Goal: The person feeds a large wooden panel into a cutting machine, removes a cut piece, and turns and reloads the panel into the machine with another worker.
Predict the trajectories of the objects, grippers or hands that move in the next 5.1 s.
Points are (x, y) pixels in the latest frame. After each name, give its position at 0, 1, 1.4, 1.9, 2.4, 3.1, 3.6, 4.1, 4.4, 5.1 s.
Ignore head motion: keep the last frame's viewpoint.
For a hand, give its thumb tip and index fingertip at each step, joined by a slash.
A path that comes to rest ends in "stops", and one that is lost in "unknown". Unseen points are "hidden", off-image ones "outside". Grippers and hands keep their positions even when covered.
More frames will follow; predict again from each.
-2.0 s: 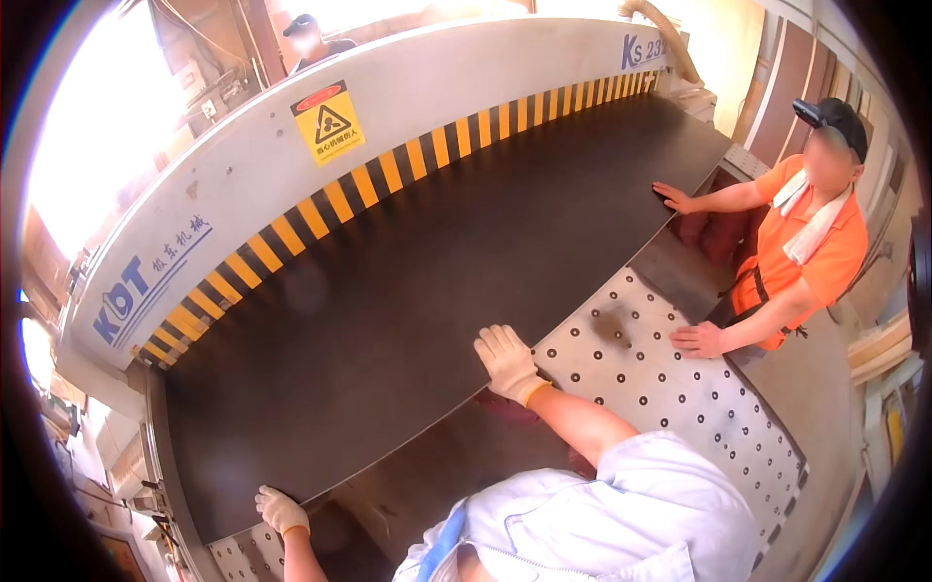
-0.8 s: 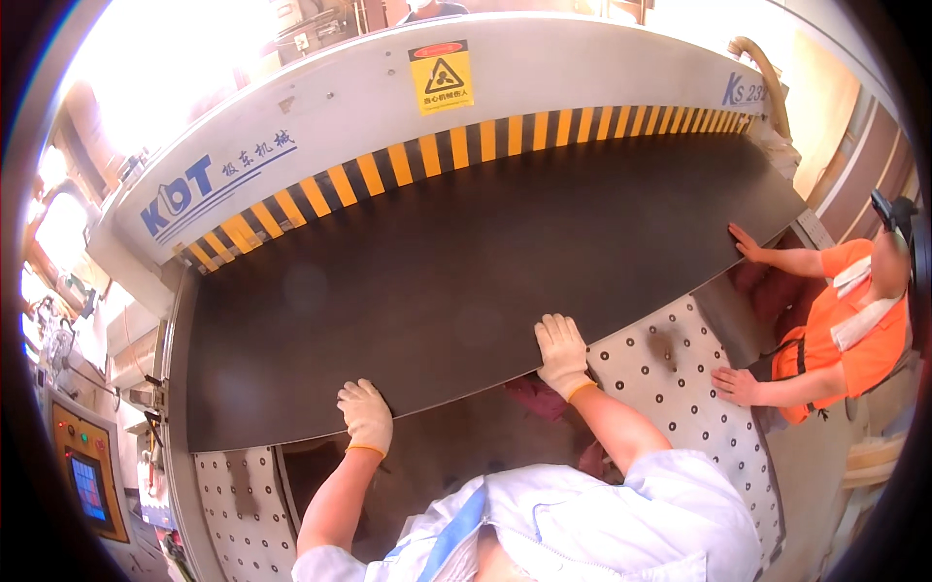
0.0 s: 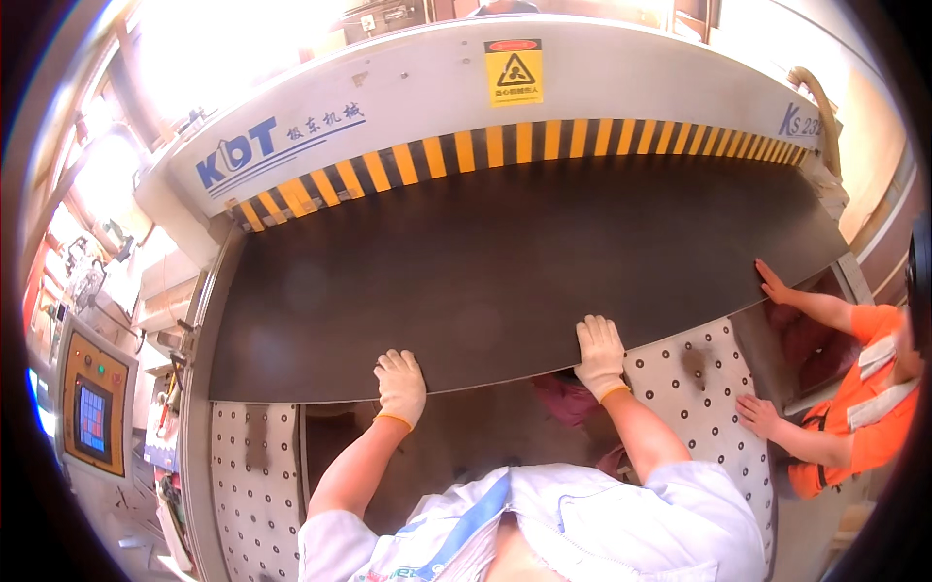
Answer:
large black wooden panel: (502, 265) (479, 292) (463, 283) (450, 244) (425, 212) (409, 193) (419, 188) (431, 199) (426, 198) (423, 183)
left hand: (407, 370)/(402, 359) (414, 446)/(393, 417) (344, 399)/(318, 389) (350, 329)/(326, 321) (358, 271)/(337, 267) (365, 214)/(345, 213) (367, 198)/(347, 199) (372, 188)/(363, 190) (369, 189)/(362, 190) (378, 191)/(362, 184)
right hand: (582, 355)/(580, 326) (586, 410)/(596, 368) (568, 371)/(587, 340) (557, 303)/(574, 282) (544, 240)/(558, 225) (532, 186)/(546, 176) (521, 171)/(536, 162) (532, 174)/(540, 170) (529, 171)/(538, 171) (473, 184)/(500, 183)

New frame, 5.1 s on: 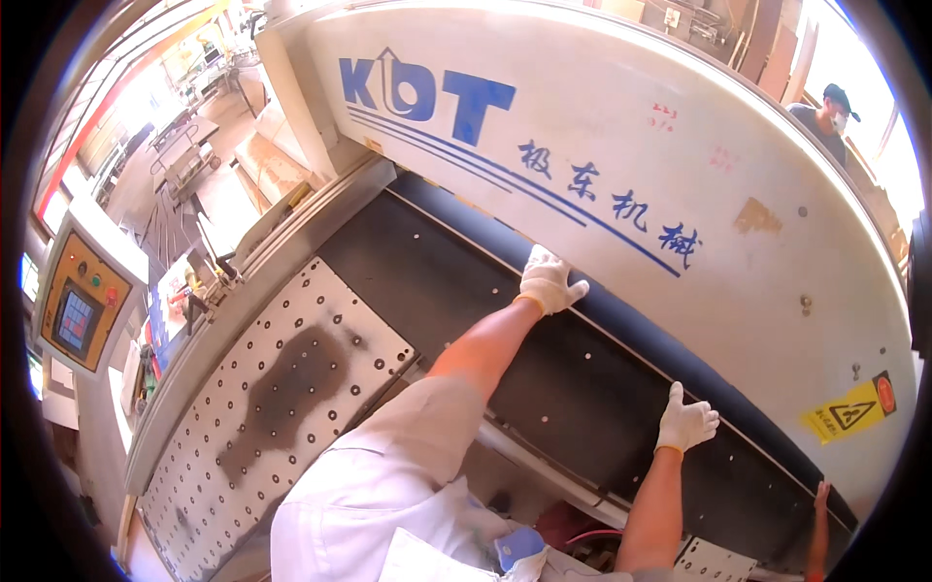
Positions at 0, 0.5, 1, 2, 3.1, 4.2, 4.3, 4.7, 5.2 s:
large black wooden panel: (641, 332) (583, 269) (612, 313) hidden hidden hidden hidden hidden hidden
left hand: (585, 289)/(574, 254) (244, 324)/(223, 299) (130, 293)/(113, 279) (267, 395)/(254, 383) (272, 393)/(259, 382) (305, 429)/(290, 409) (307, 435)/(291, 413) (320, 466)/(292, 430) (324, 465)/(299, 432)
right hand: (681, 385)/(703, 410) (685, 371)/(703, 397) (646, 361)/(670, 389) (653, 359)/(682, 391) (657, 351)/(686, 379) (681, 495)/(716, 483) (685, 513)/(717, 504) (673, 530)/(705, 523) (671, 544)/(704, 535)

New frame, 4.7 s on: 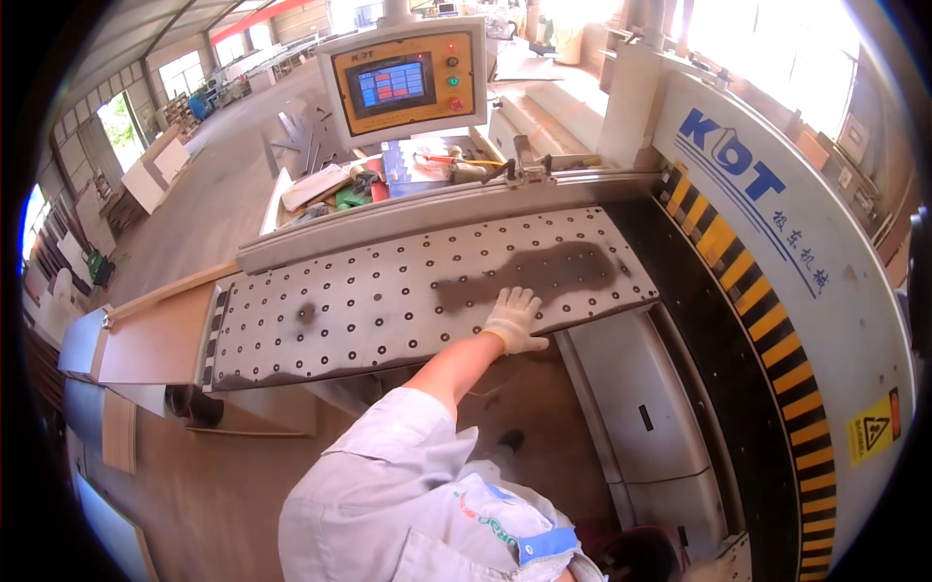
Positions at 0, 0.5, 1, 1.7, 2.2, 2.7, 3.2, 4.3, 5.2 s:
left hand: (542, 337)/(535, 299) (541, 340)/(543, 303) (533, 339)/(535, 299) (528, 338)/(531, 299) (528, 338)/(532, 298) (528, 335)/(531, 296) (522, 333)/(525, 293) (523, 334)/(526, 293) (525, 324)/(524, 288)
right hand: (712, 546)/(733, 553) (705, 559)/(729, 561) stops

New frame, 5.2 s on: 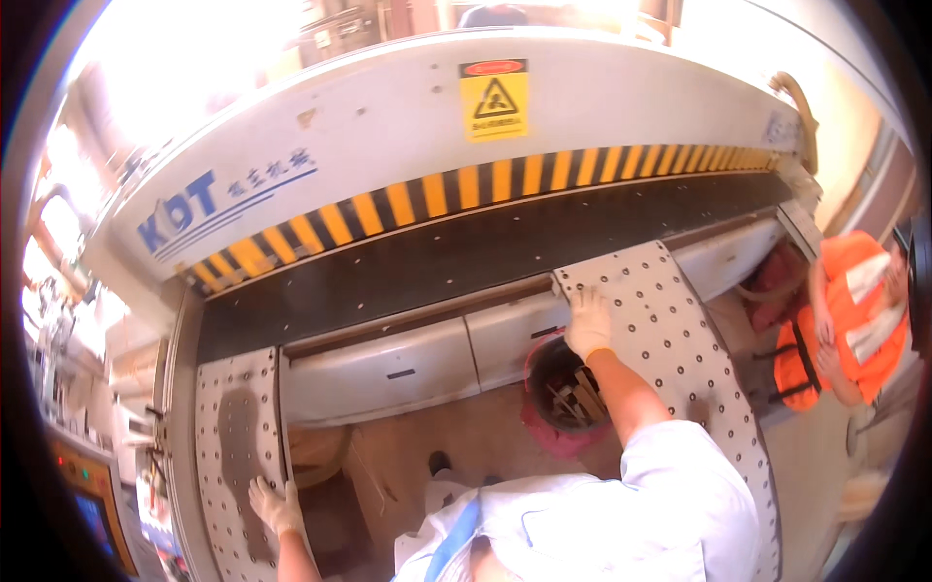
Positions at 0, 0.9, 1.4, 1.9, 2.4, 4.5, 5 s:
large black wooden panel: hidden hidden hidden (467, 204) (454, 206) outside outside
left hand: (289, 484)/(257, 476) (339, 278)/(330, 261) (354, 269)/(353, 250) (369, 237)/(361, 237) (375, 277)/(355, 254) outside outside
right hand: (575, 321)/(580, 294) (590, 379)/(620, 351) (597, 424)/(647, 405) (593, 425)/(647, 405) (591, 425)/(642, 402) (759, 506)/(771, 488) outside/(732, 565)

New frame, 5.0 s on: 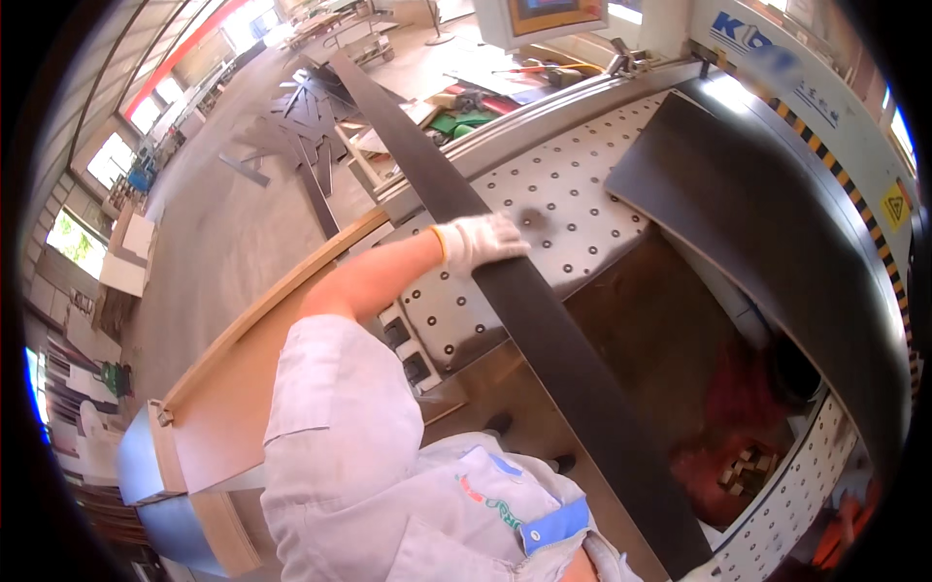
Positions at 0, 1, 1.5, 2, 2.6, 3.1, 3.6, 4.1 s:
large black wooden panel: (786, 233) (704, 335) (607, 440) (421, 524) (297, 520) (273, 534) (240, 509) (226, 478)
left hand: (474, 263)/(524, 242) (508, 374)/(489, 344) (461, 462)/(465, 446) (339, 516)/(350, 510) (284, 545)/(295, 545) (252, 504)/(265, 499) (241, 514)/(249, 513) (217, 514)/(229, 519)
right hand: (735, 547)/(741, 559) (605, 394)/(601, 384) (525, 502)/(524, 490) (383, 554)/(387, 539) (308, 562)/(311, 551) outside/(308, 581) outside (261, 581)/(275, 577)

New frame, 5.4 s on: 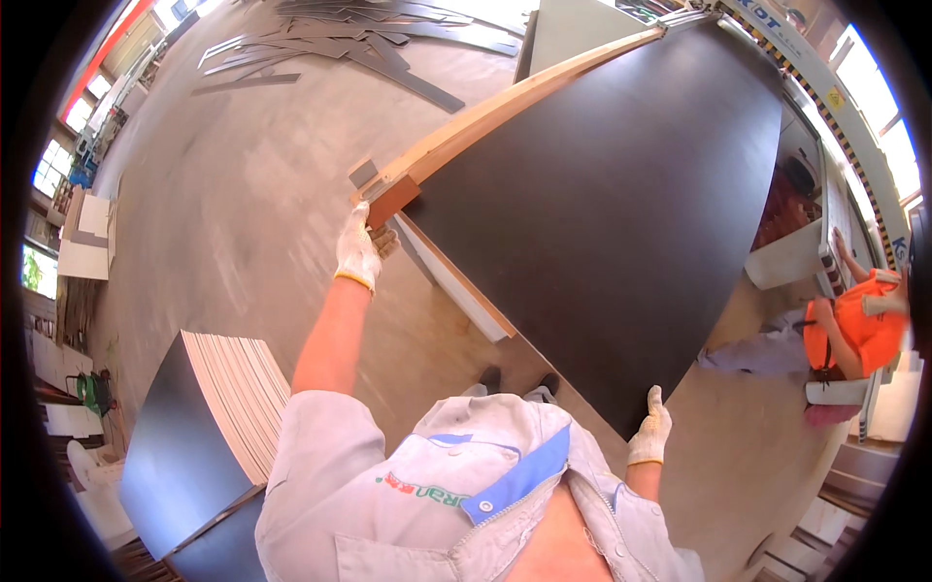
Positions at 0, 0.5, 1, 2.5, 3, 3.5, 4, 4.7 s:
large black wooden panel: (633, 189) (624, 182) (618, 186) (673, 167) (685, 152) (698, 160) (693, 152) (674, 155)
left hand: (363, 203)/(371, 211) (476, 303)/(423, 241) (479, 302)/(425, 237) (477, 285)/(448, 222) (467, 159)/(447, 158) (460, 153)/(445, 153) (456, 155)/(443, 153) (465, 149)/(449, 157)
right hand: (656, 386)/(648, 391) (654, 394)/(643, 398) (654, 390)/(646, 393) (649, 387)/(668, 376) (649, 389)/(667, 380) (644, 389)/(665, 380) (638, 394)/(667, 384) (645, 386)/(668, 376)

